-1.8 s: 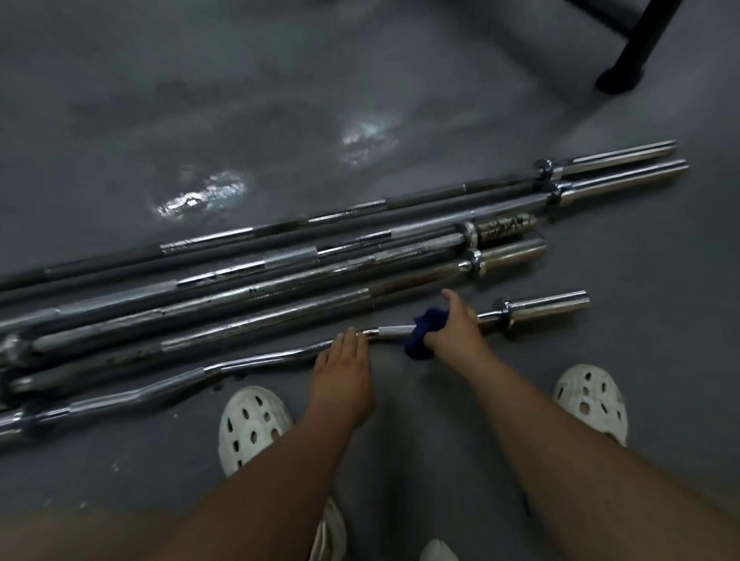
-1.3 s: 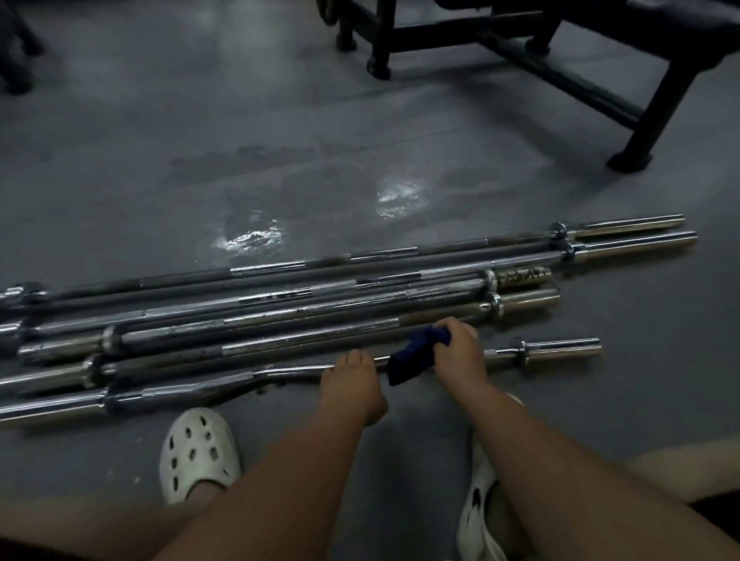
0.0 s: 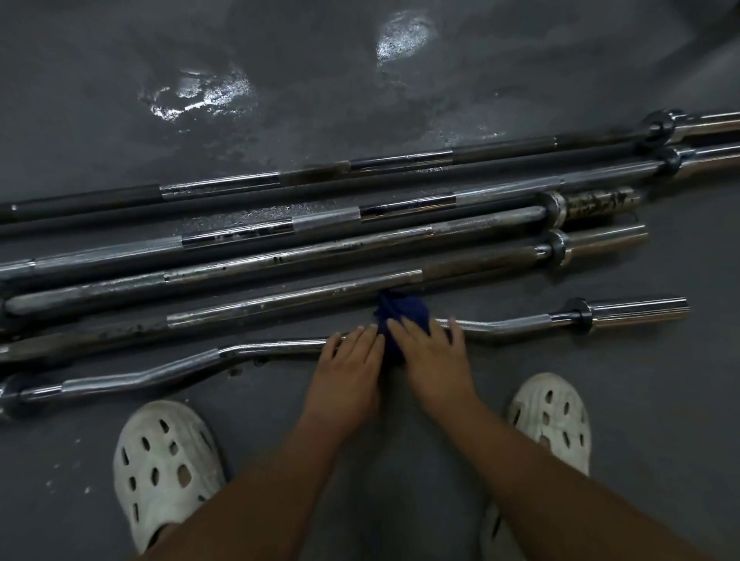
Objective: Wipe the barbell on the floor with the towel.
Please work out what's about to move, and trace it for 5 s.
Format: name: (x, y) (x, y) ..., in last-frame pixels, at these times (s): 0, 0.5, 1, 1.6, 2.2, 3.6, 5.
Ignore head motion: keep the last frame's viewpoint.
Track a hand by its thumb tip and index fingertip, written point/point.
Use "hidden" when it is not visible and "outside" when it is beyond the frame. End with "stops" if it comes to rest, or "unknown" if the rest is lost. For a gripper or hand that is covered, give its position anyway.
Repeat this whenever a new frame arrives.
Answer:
dark blue towel: (401, 315) (429, 319) (420, 330) (395, 335) (355, 344) (386, 347) (391, 331)
left hand: (370, 390)/(376, 341) (351, 417)/(361, 366) (363, 384)/(365, 336) (353, 396)/(360, 369) (336, 390)/(338, 367) (321, 392)/(327, 369) (286, 405)/(276, 342)
right hand: (411, 355)/(398, 319) (419, 345)/(417, 322) (403, 346)/(416, 331) (396, 341)/(400, 319) (362, 357)/(355, 324) (397, 355)/(392, 319) (357, 348)/(381, 325)

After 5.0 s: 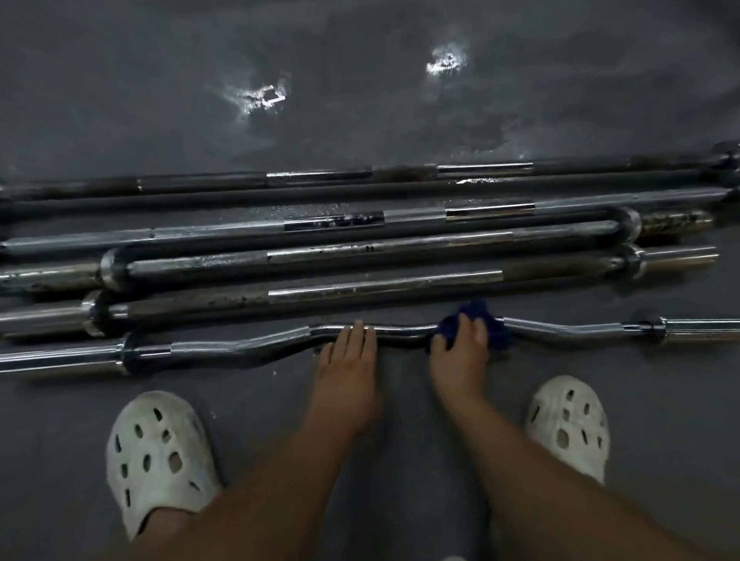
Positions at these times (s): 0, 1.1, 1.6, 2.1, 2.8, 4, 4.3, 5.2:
dark blue towel: (472, 325) (413, 342) (372, 332) (416, 337) (458, 321) (355, 322) (307, 330) (406, 327)
left hand: (376, 383)/(368, 323) (338, 382)/(343, 331) (343, 384)/(343, 331) (356, 375)/(355, 323) (360, 407)/(375, 354) (322, 400)/(327, 373) (318, 405)/(320, 378) (316, 390)/(323, 357)
right hand: (439, 337)/(460, 320) (422, 338)/(423, 316) (379, 359)/(380, 327) (427, 348)/(426, 322) (481, 319)/(475, 299) (365, 357)/(362, 324) (329, 351)/(315, 325) (394, 343)/(409, 320)

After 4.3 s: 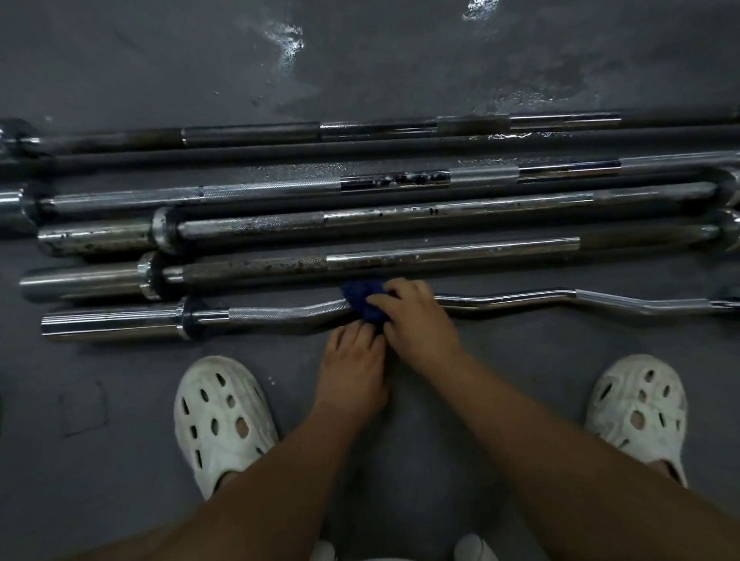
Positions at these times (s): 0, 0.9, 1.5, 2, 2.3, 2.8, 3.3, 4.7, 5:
dark blue towel: (365, 298) (473, 297) (506, 294) (501, 290) (437, 299) (392, 297) (381, 303) (456, 304) (452, 299)
left hand: (380, 376)/(379, 348) (378, 361)/(382, 327) (368, 361)/(367, 304) (373, 356)/(367, 301) (369, 355)/(365, 298) (362, 355)/(351, 300) (367, 347)/(353, 292) (390, 353)/(391, 295) (394, 349)/(396, 292)
right hand: (390, 321)/(374, 294) (459, 314)/(475, 290) (480, 315)/(491, 286) (498, 319)/(513, 289) (447, 331)/(455, 285) (394, 338)/(395, 286) (395, 339)/(388, 288) (468, 323)/(468, 293) (454, 323)/(456, 287)

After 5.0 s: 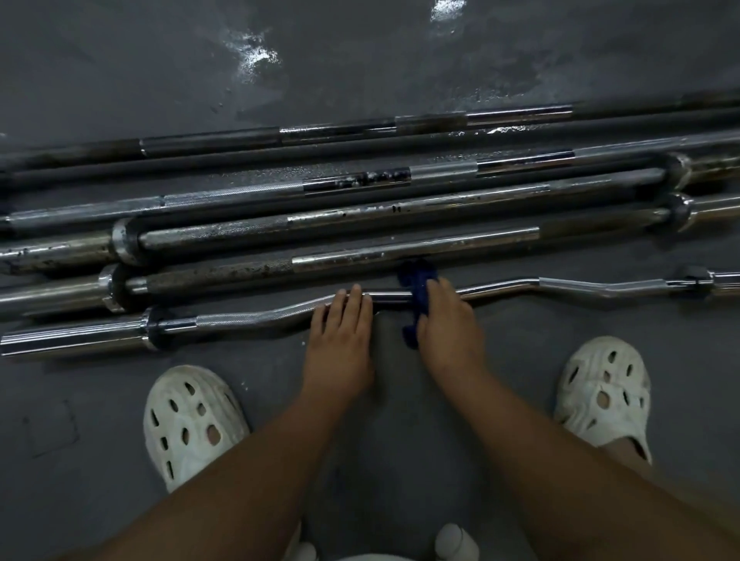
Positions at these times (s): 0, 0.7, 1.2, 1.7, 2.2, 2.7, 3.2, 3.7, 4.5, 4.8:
dark blue towel: (419, 294) (470, 293) (480, 293) (484, 291) (370, 296) (376, 355) (371, 369) (347, 303) (276, 311) (271, 313)
left hand: (364, 347)/(362, 291) (406, 352)/(411, 291) (434, 341)/(433, 280) (391, 341)/(394, 286) (359, 341)/(354, 290) (332, 368)/(327, 313) (315, 424)/(303, 349) (290, 363)/(273, 309) (270, 361)/(257, 306) (261, 377)/(250, 319)
right hand: (421, 317)/(421, 282) (471, 311)/(479, 281) (497, 312)/(493, 277) (500, 310)/(501, 283) (388, 339)/(379, 301) (378, 363)/(373, 311) (372, 374)/(374, 345) (356, 310)/(360, 287) (275, 332)/(277, 303) (269, 338)/(268, 305)

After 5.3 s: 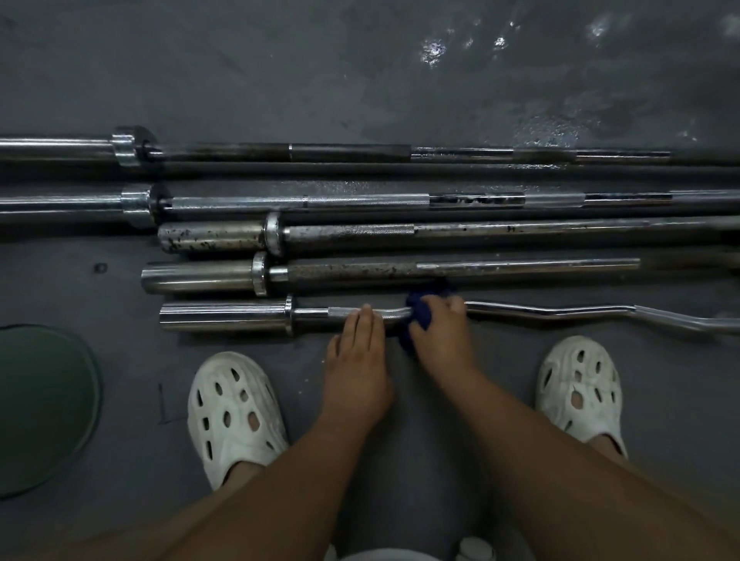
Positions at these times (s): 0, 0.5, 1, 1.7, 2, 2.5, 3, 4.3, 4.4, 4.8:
dark blue towel: (421, 312) (347, 306) (332, 316) (332, 305) (301, 306) (355, 322) (393, 326) (411, 325) (444, 327) (409, 327)
left hand: (381, 369)/(374, 312) (352, 371)/(340, 324) (337, 390)/(322, 338) (333, 387)/(318, 343) (331, 400)/(320, 365) (334, 388)/(323, 353) (361, 376)/(353, 321) (383, 362)/(376, 304) stops
right hand: (414, 327)/(419, 303) (362, 348)/(353, 307) (354, 345)/(336, 296) (331, 329)/(326, 295) (315, 327)/(300, 307) (349, 323)/(358, 300) (398, 326)/(399, 300) (425, 324)/(418, 308) (464, 320)/(461, 303) (426, 338)/(414, 316)

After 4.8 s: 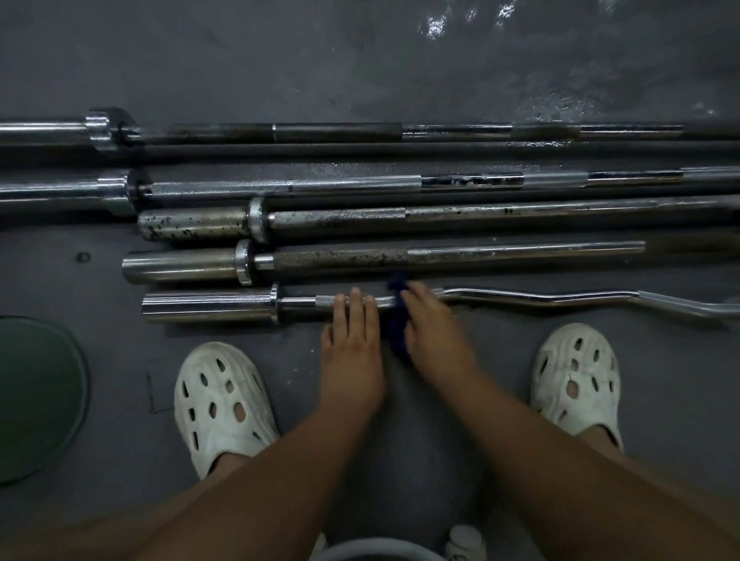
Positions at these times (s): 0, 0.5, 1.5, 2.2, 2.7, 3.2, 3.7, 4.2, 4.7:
dark blue towel: (400, 315) (393, 317) (399, 303) (406, 300) (311, 301) (405, 303) (409, 292) (457, 304) (449, 301)
left hand: (377, 352)/(365, 293) (377, 350)/(363, 293) (347, 359)/(339, 301) (339, 366)/(328, 307) (337, 387)/(307, 333) (340, 369)/(329, 331) (358, 367)/(348, 305) (372, 348)/(368, 290) (379, 348)/(370, 292)
right hand: (417, 326)/(406, 303) (403, 321)/(395, 287) (391, 322)/(399, 297) (395, 308)/(419, 285) (314, 320)/(310, 291) (413, 331)/(410, 292) (404, 330)/(406, 289) (461, 334)/(467, 285) (447, 330)/(451, 283)

